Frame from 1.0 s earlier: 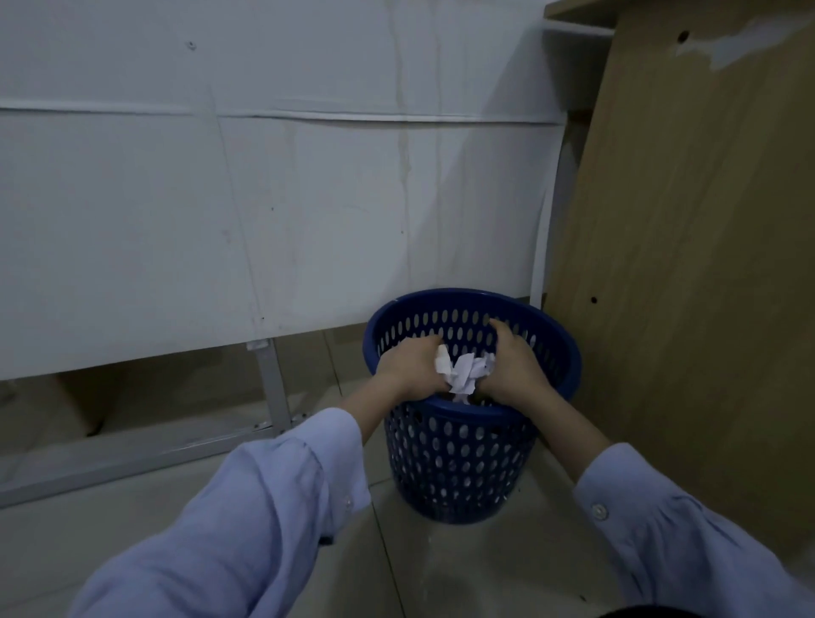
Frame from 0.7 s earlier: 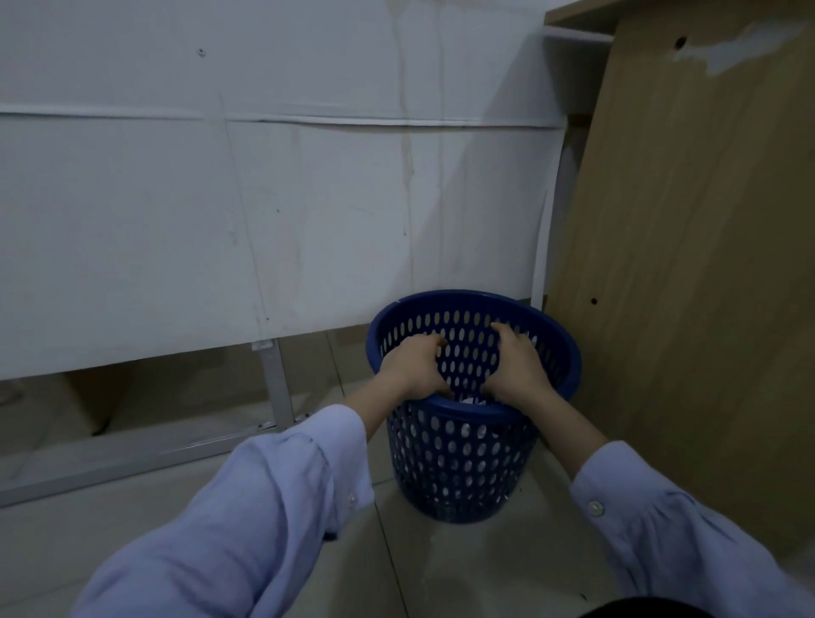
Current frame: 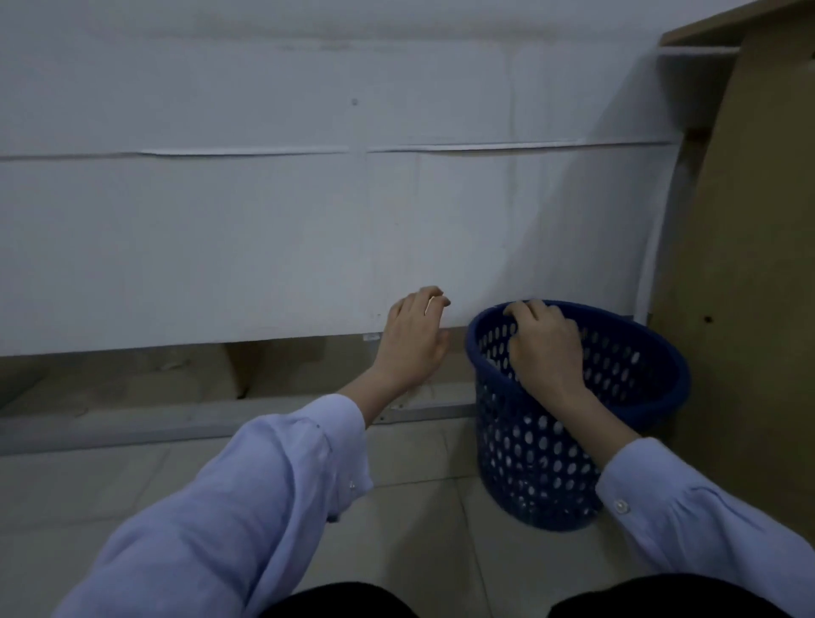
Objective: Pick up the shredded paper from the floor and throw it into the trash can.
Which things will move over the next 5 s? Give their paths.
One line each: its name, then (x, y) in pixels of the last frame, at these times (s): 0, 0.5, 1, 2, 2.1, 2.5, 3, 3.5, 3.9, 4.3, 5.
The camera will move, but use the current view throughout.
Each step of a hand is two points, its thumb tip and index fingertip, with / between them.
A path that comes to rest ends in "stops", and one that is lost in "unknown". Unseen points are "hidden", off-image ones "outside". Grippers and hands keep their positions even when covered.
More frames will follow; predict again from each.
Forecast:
left hand: (438, 335)/(442, 307) (229, 365)/(229, 338) outside outside outside outside outside outside outside outside outside
right hand: (530, 339)/(515, 318) (317, 352)/(300, 338) (93, 481)/(63, 449) outside/(71, 599) outside/(75, 609) outside outside outside outside outside outside

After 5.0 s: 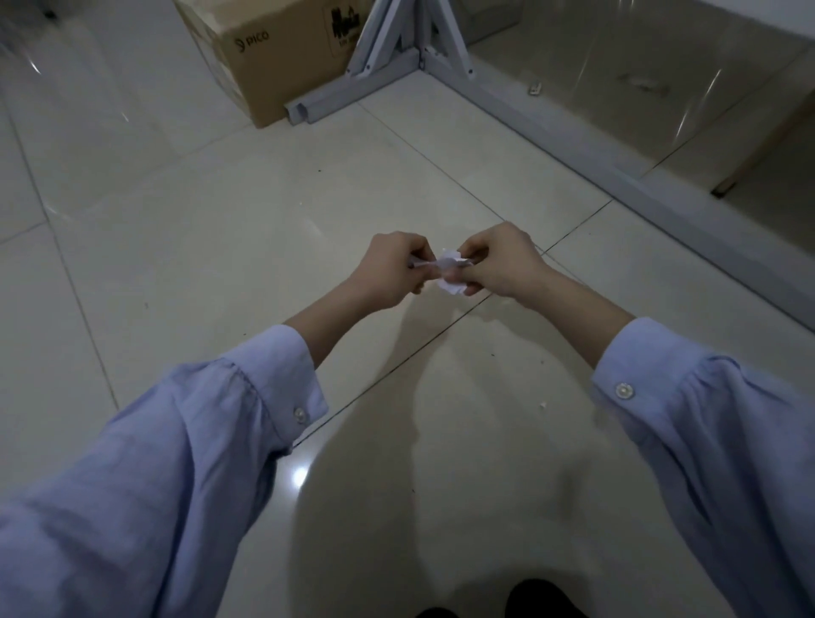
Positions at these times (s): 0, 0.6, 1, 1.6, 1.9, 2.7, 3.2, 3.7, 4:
bunch of white paper scraps: (450, 270) (528, 261) (718, 274) outside hidden hidden hidden hidden hidden
left hand: (445, 268)/(426, 274) (531, 261)/(504, 267) (727, 283)/(694, 271) unknown
right hand: (440, 273)/(460, 271) (521, 267)/(539, 265) (716, 297)/(731, 286) unknown

